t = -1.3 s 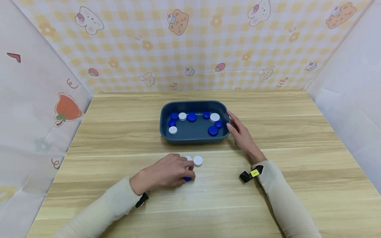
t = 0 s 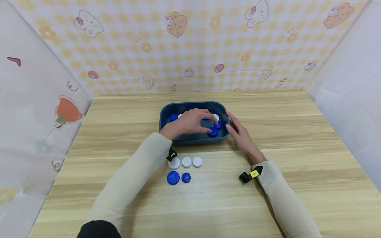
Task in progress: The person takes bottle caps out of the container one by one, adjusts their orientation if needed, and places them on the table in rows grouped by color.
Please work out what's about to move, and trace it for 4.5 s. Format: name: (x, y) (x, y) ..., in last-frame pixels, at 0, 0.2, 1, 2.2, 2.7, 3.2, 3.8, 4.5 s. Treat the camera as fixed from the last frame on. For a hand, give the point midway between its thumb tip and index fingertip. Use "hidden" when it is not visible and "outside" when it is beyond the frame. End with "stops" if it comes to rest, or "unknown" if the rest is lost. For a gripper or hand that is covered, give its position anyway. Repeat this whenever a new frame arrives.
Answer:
large blue bottle cap: (213, 132) (213, 132) (212, 132) (208, 124) (205, 127) (210, 146) (206, 171) (202, 181)
left hand: (213, 128) (212, 129) (214, 136) (211, 127) (208, 130) (213, 150) (208, 175) (203, 183)

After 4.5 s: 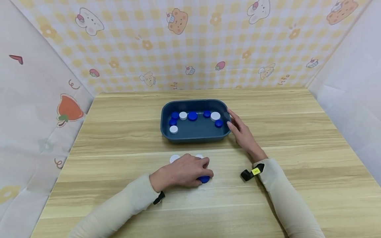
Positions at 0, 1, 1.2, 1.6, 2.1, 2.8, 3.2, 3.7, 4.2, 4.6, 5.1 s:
large white bottle cap: (215, 116) (215, 116) (215, 116) (215, 116) (215, 116) (213, 121) (211, 121) (210, 122) (212, 122) (213, 125) (217, 143)
left hand: (205, 181) (206, 180) (207, 169) (209, 129) (215, 117) (215, 122) (212, 123) (212, 124) (214, 124) (215, 128) (218, 148)

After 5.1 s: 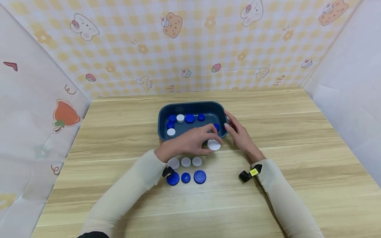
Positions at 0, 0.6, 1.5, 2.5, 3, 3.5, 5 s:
large white bottle cap: (214, 145) (214, 162) (210, 164) stops
left hand: (215, 149) (215, 166) (211, 168) (221, 142) (216, 124) (215, 128) (215, 129)

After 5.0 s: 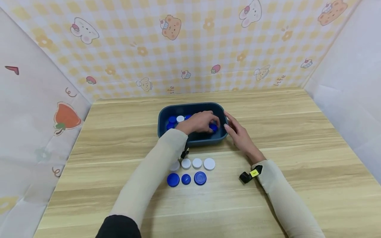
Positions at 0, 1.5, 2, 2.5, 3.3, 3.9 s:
small blue bottle cap: (213, 128) (221, 153) (219, 171) (216, 177) stops
left hand: (215, 130) (222, 157) (220, 176) (217, 182) (215, 184) (220, 181)

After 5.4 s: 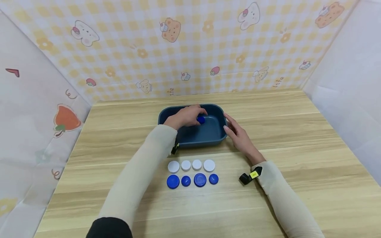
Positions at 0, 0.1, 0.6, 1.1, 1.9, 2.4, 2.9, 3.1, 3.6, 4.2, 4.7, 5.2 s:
small blue bottle cap: (201, 120) (201, 120) (200, 124) (200, 127) (207, 125) (220, 149) (226, 173) (227, 178) (225, 180) stops
left hand: (202, 120) (202, 121) (200, 128) (202, 129) (210, 129) (222, 154) (229, 178) (229, 183) (227, 186) (226, 186) (228, 182) (172, 121)

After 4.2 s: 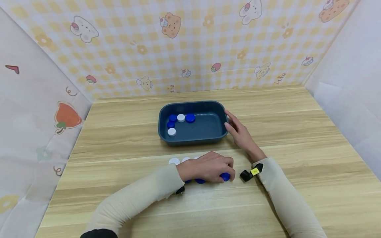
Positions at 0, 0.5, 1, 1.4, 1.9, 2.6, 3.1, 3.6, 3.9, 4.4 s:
left hand: (227, 183) (228, 179) (173, 118) (157, 124) stops
right hand: (224, 117) (224, 117) (224, 118) (224, 118) (223, 109) (182, 102) (186, 118) (185, 120) stops

